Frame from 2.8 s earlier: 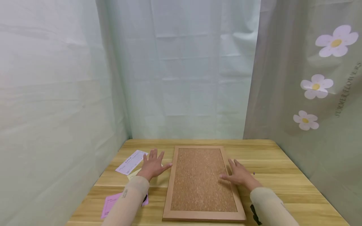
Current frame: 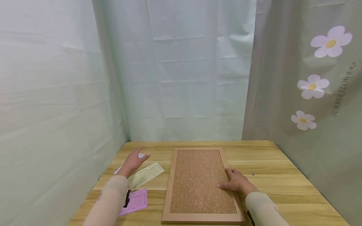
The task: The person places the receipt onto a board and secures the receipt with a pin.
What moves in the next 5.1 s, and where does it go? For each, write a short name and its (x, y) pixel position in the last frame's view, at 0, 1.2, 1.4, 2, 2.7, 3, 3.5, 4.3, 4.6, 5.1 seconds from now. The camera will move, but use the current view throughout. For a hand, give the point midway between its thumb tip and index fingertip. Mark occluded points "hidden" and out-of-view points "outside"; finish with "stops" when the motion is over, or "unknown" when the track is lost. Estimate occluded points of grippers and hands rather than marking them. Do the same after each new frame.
left hand: (139, 152) (118, 155) (115, 157) (110, 161) (108, 166) (108, 167) (108, 171) (111, 175) stops

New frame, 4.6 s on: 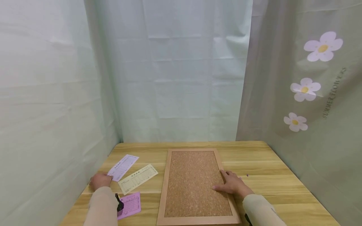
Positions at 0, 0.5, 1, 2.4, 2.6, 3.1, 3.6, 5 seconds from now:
pale lavender receipt: (123, 168) (124, 166) (124, 166) (125, 157) (129, 154) (138, 151) (147, 149) (172, 150)
left hand: (102, 178) (103, 178) (102, 176) (102, 155) (104, 153) (115, 150) (124, 146) (150, 147)

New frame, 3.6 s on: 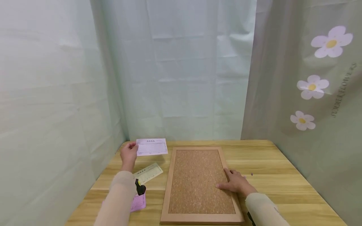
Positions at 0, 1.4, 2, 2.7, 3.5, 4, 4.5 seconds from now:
pale lavender receipt: (152, 147) (176, 149) (184, 152) (196, 158) (199, 162) (198, 163) (197, 165)
left hand: (129, 145) (155, 146) (163, 147) (176, 152) stops

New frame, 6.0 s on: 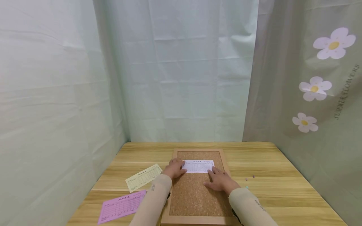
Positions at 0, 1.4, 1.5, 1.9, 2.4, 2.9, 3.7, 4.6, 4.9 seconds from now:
right hand: (200, 178) (202, 178) (202, 178) (202, 178) (204, 178) (211, 170) (244, 159) (252, 163) (252, 165)

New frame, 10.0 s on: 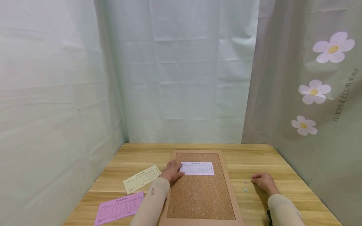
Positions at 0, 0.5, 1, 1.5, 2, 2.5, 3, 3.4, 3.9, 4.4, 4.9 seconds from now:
purple push pin: (252, 179) (252, 178) (253, 176) (252, 175) (247, 173) (241, 169) (231, 165) (224, 162) (217, 159) (210, 159) (206, 159)
right hand: (247, 180) (247, 179) (248, 177) (247, 177) (243, 174) (235, 170) (225, 166) (219, 163) (211, 161) (205, 160) (200, 160)

